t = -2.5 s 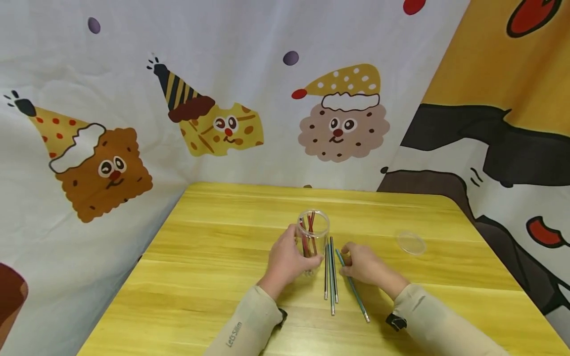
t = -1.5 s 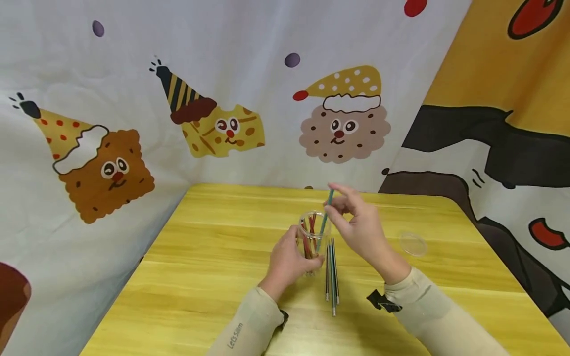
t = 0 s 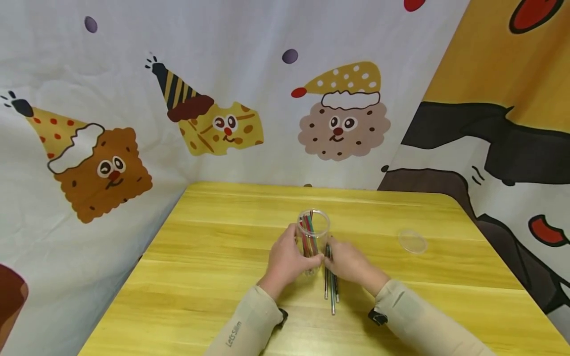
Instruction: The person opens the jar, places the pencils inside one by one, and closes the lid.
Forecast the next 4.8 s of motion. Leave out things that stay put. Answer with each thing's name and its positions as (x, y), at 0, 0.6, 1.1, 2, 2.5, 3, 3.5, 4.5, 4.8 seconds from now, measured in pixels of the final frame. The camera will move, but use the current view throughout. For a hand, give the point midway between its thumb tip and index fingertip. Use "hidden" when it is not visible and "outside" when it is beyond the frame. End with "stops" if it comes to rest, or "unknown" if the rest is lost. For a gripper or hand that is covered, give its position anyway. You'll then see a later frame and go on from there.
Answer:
black pencil: (336, 272) (347, 268) (348, 266) (326, 209) (316, 241) stops
teal pencil: (331, 281) (352, 280) (353, 278) (353, 278) (353, 278) (353, 278) (354, 278) (342, 214) (334, 216)
black pencil: (326, 273) (346, 272) stops
right hand: (324, 252) (340, 255) (344, 257) (331, 195) (320, 215) (336, 236) (335, 252) (351, 186) (354, 186)

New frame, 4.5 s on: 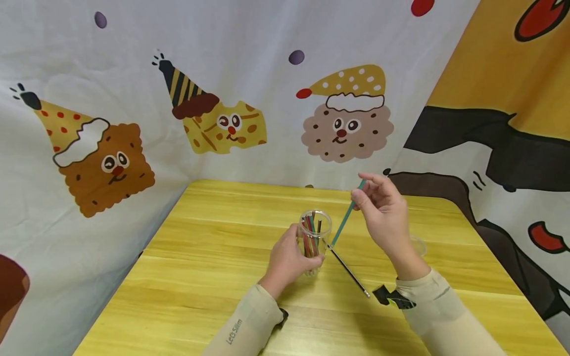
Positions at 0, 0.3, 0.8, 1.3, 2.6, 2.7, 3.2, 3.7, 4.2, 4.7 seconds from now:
teal pencil: (347, 215) (339, 216) (372, 193) (317, 238) (318, 235) (318, 235) hidden hidden hidden hidden
black pencil: (349, 271) (349, 271) (349, 271) (349, 271) (351, 243) (351, 241) (338, 202) (319, 236) hidden hidden
left hand: (317, 246) (317, 247) (317, 246) (317, 247) (317, 246) (317, 247) (318, 248) (319, 249) (294, 238) (243, 254)
right hand: (355, 187) (359, 187) (402, 174) (323, 214) unknown

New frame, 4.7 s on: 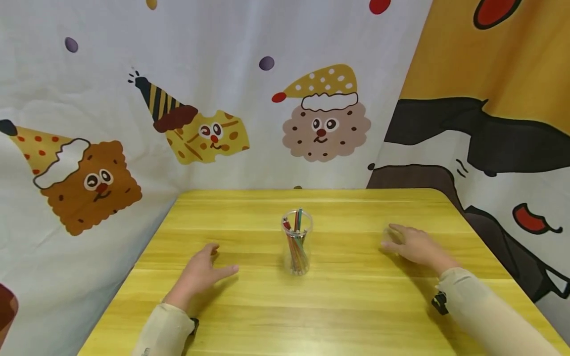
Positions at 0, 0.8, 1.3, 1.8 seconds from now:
clear round plastic lid: (395, 236) (288, 215) (296, 213) (301, 217)
left hand: (230, 258) (274, 248) (309, 231) (310, 232)
right hand: (388, 235) (284, 222) (294, 215) (302, 218)

